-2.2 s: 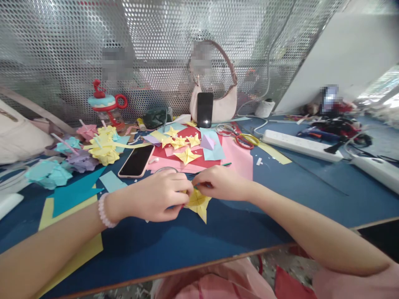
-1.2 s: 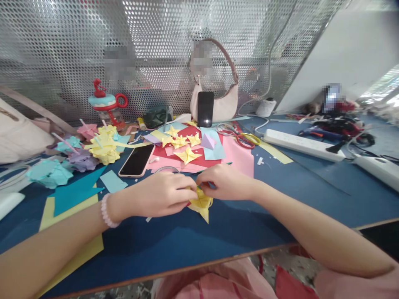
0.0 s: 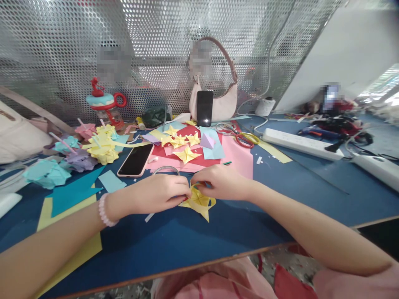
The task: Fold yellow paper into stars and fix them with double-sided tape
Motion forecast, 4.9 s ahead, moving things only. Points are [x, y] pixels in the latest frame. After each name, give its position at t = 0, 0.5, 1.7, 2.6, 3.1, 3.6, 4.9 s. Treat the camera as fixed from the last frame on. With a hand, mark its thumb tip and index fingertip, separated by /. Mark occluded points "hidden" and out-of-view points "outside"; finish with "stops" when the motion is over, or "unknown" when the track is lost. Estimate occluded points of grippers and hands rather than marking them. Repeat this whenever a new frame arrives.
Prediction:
yellow paper strip loop: [203, 197] [202, 196] [197, 193] [199, 195] [197, 195] [198, 196] [187, 186]
left hand: [184, 198]/[188, 202] [185, 199]/[194, 197] [180, 195]/[185, 201] [190, 204]/[194, 208] [185, 188]/[189, 188] [186, 183]/[184, 189] [187, 180]/[187, 187]
right hand: [202, 187]/[196, 190] [199, 185]/[194, 189] [199, 183]/[194, 188] [198, 184]/[193, 186] [197, 185]/[192, 189] [198, 184]/[192, 189] [192, 191]/[188, 179]

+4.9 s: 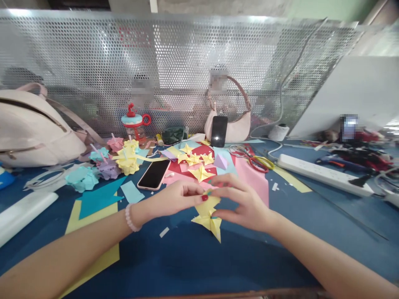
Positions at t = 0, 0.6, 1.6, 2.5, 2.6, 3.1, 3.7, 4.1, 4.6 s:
yellow paper strip loop: [208, 203] [211, 203] [205, 198] [210, 196] [210, 197] [210, 197] [211, 201] [214, 206] [216, 211]
left hand: [208, 198]/[207, 204] [207, 200]/[203, 206] [198, 191]/[198, 192] [206, 206]/[210, 209] [206, 206]/[210, 210] [206, 207]/[210, 211] [208, 207]/[210, 212] [208, 209]/[210, 214] [208, 213]/[211, 215]
right hand: [213, 209]/[209, 197] [212, 209]/[208, 196] [221, 198]/[210, 199] [221, 202]/[215, 206] [221, 203]/[215, 207] stops

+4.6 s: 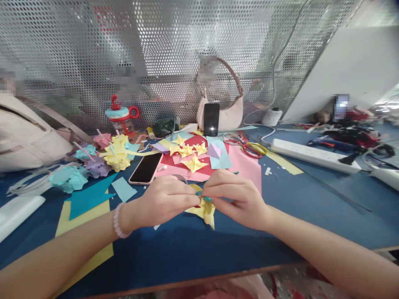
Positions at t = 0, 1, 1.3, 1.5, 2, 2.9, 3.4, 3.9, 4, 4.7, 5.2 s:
yellow paper strip loop: [203, 202] [210, 223] [211, 227] [210, 227] [194, 183] [167, 164] [168, 170] [169, 180] [169, 182] [165, 169] [167, 147]
left hand: [195, 204]/[199, 206] [197, 211]/[203, 216] [199, 215]/[203, 221] [199, 215]/[202, 221] [186, 182]/[191, 184] [158, 158]/[166, 161] [154, 163]/[164, 163] [150, 177]/[157, 177] [149, 180]/[156, 179] [154, 171]/[160, 171] [158, 165]/[168, 161]
right hand: [209, 196]/[201, 200] [206, 213]/[208, 205] [206, 220]/[207, 209] [206, 220]/[206, 210] [189, 177]/[190, 176] [169, 152]/[157, 158] [172, 154]/[158, 162] [167, 162]/[155, 176] [166, 163]/[153, 178] [173, 156]/[164, 168] [201, 112]/[197, 118]

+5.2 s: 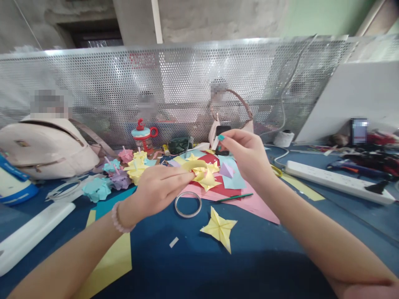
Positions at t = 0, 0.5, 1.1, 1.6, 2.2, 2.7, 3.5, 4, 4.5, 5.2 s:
yellow paper strip loop: [194, 168] [199, 184] [198, 195] [199, 199] [201, 201] [199, 194] [199, 193] [222, 213] [222, 220] [187, 175]
left hand: [186, 182]/[194, 179] [194, 182]/[193, 190] [197, 190]/[196, 197] [196, 195]/[193, 203] [198, 197]/[191, 206] [195, 196]/[195, 197] [198, 198]/[193, 200] [214, 225]/[215, 226] [210, 226]/[212, 227] [184, 180]/[184, 182]
right hand: [221, 140]/[217, 144] [207, 178]/[195, 171] [208, 189]/[202, 192] [206, 193]/[203, 199] [205, 194]/[203, 201] [204, 189]/[202, 194] [202, 194]/[205, 200] [231, 227]/[231, 226] [233, 238]/[228, 231] [232, 232]/[219, 221]

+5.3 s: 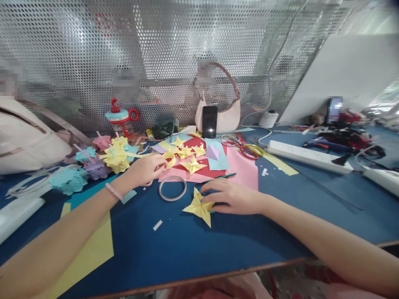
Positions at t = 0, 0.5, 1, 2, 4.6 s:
large yellow paper star: [201, 206] [191, 216] stops
left hand: [165, 166]/[166, 168] [167, 169]/[173, 164] [177, 183]/[179, 181] [174, 201]/[167, 198] unknown
right hand: [211, 209]/[202, 205] [197, 168]/[191, 166] [198, 162]/[198, 165] [201, 164]/[191, 162] [198, 165]/[190, 153]

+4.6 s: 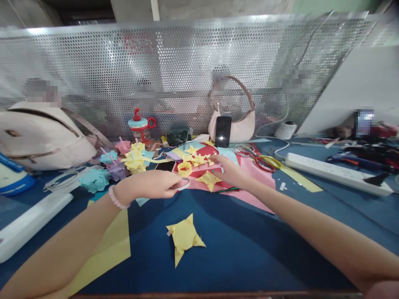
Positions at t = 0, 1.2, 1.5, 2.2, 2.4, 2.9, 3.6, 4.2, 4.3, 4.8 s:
double-sided tape roll: hidden [186, 149] [186, 166] [186, 149] [185, 147] [183, 151] [181, 150] [177, 149] [177, 150] [180, 153]
green craft knife: [228, 190] [228, 190] [221, 171] [231, 155] [226, 166] [220, 162] [221, 162] [221, 165] [221, 165] [219, 169]
right hand: [214, 173]/[205, 161] [238, 186]/[236, 190] [231, 175]/[229, 176] [234, 159]/[230, 161] [234, 160]/[229, 166] [230, 161]/[228, 165] [235, 161]/[238, 169] [237, 168]/[238, 176] stops

